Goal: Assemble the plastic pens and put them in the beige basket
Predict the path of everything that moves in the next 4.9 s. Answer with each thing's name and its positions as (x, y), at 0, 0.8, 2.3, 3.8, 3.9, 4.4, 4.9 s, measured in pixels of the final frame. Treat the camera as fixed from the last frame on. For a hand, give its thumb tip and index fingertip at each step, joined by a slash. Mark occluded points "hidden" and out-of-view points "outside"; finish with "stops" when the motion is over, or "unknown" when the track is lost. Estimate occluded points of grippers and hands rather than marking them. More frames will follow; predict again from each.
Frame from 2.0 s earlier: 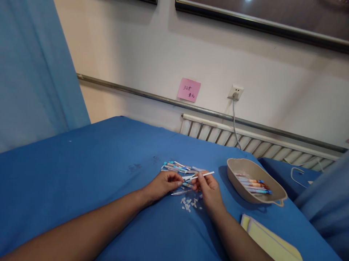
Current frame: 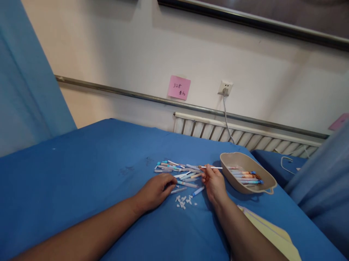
white pen refill: (210, 167) (206, 168) (205, 167) (202, 169) (201, 169) (199, 169) (195, 170)
greyish pen grip section: (187, 184) (185, 185) (173, 175) (176, 175) (177, 175) (179, 180) (183, 180)
left hand: (174, 186)/(178, 187) (173, 186)/(174, 185) (177, 170)/(177, 162) (178, 175)/(177, 171) (179, 176)/(178, 172) (185, 177)/(183, 179) (185, 180)/(185, 180)
right hand: (206, 164)/(207, 167) (202, 165)/(202, 169) (202, 164)/(200, 167) (197, 168)/(195, 170) (197, 167)/(195, 170) (196, 169)/(192, 173) (192, 171)/(188, 173)

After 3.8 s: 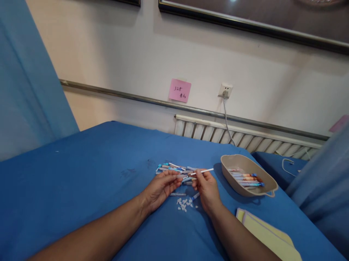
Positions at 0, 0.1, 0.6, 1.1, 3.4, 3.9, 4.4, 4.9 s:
white pen refill: (202, 171) (202, 171) (200, 171) (196, 172) (180, 170) (173, 164) (171, 162) (173, 164)
greyish pen grip section: (177, 178) (178, 177) (180, 182) (184, 183) (174, 180) (168, 173) stops
left hand: (179, 177)/(178, 174) (180, 178)/(179, 174) (186, 179)/(184, 181) (186, 182)/(186, 183) (178, 180)/(179, 175) (172, 173)/(174, 168) (169, 171)/(172, 165) (171, 170)/(174, 167)
right hand: (198, 170)/(196, 173) (198, 170)/(196, 173) (196, 171)/(193, 175) (193, 174)/(189, 175) unknown

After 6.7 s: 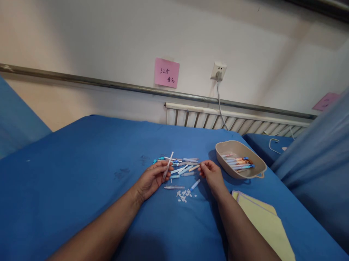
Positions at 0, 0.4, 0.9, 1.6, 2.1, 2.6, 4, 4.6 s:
white pen refill: (170, 162) (169, 161) (167, 160) (164, 159) (165, 160) (163, 158) (179, 170) (176, 175)
translucent pen barrel: (174, 188) (174, 188) (174, 188) (174, 188) (174, 188) (174, 188) (197, 166) (190, 173)
blue patterned pen barrel: (175, 176) (175, 176) (175, 176) (169, 180) (175, 182) (181, 181) stops
left hand: (169, 168)/(171, 164) (168, 168)/(170, 163) (167, 167)/(169, 162) (164, 166)/(166, 162) (165, 167)/(167, 162) (163, 165)/(165, 161) (177, 175)/(178, 174) (178, 177)/(177, 174)
right hand: (201, 163)/(201, 166) (199, 164)/(198, 165) (196, 166)/(195, 168) (175, 186)/(168, 184) (181, 184)/(180, 184) (196, 167)/(197, 170) (197, 164)/(198, 163) (186, 173)/(189, 171)

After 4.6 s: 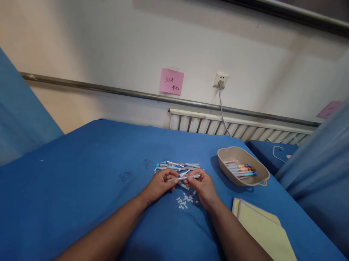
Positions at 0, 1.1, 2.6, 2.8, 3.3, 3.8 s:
greyish pen grip section: (171, 180) (170, 177) (176, 177) (176, 177) (180, 180) (209, 162)
translucent pen barrel: (192, 177) (189, 179) (191, 178) (191, 178) (195, 172) (229, 157)
left hand: (180, 181)/(180, 178) (178, 177)/(174, 178) (176, 172)/(177, 176) (178, 179)/(177, 174) (181, 182)/(179, 179) (179, 175)/(180, 173)
right hand: (188, 177)/(191, 175) (186, 178)/(188, 179) (187, 177)/(189, 178) (187, 178)/(188, 178) (187, 177)/(189, 175) (217, 157)/(217, 166)

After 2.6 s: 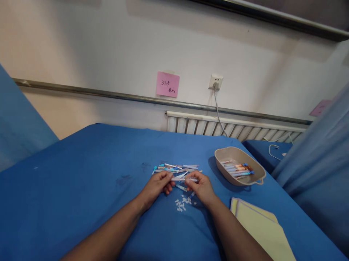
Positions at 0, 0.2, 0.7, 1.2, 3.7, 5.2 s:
greyish pen grip section: (174, 179) (174, 179) (178, 182) (206, 163) hidden hidden
translucent pen barrel: (189, 180) (189, 180) (192, 174) (223, 158) hidden hidden
left hand: (174, 175)/(175, 179) (176, 182)/(175, 177) (179, 184)/(177, 181) (177, 177)/(178, 175) (171, 177)/(172, 175) (169, 173)/(170, 172)
right hand: (185, 179)/(187, 180) (185, 180)/(187, 180) (185, 179)/(187, 177) (214, 158)/(214, 166) (171, 198)/(170, 196) (209, 164)/(202, 169)

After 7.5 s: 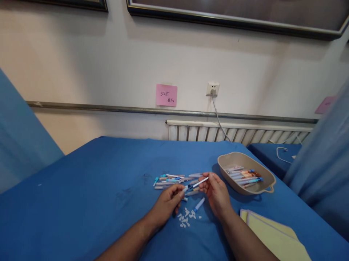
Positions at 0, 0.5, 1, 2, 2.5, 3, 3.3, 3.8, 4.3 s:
white pen refill: (200, 182) (201, 182) (190, 192) (179, 187) (172, 180) stops
pale blue pen grip section: (183, 191) (184, 193) (181, 205) (173, 199) (167, 191) stops
left hand: (186, 191)/(186, 192) (187, 196)/(189, 193) (189, 198)/(191, 201) (180, 187)/(182, 188) (173, 181)/(176, 180) (173, 181)/(175, 180) (172, 181)/(175, 178) (174, 182)/(175, 179) (175, 182)/(177, 180)
right hand: (210, 174)/(205, 176) (213, 174)/(206, 175) (196, 183)/(190, 187) (206, 178)/(204, 183) (201, 184)/(200, 189) (207, 178)/(207, 181) (211, 177)/(211, 176) (188, 197)/(185, 196) (188, 203)/(184, 199)

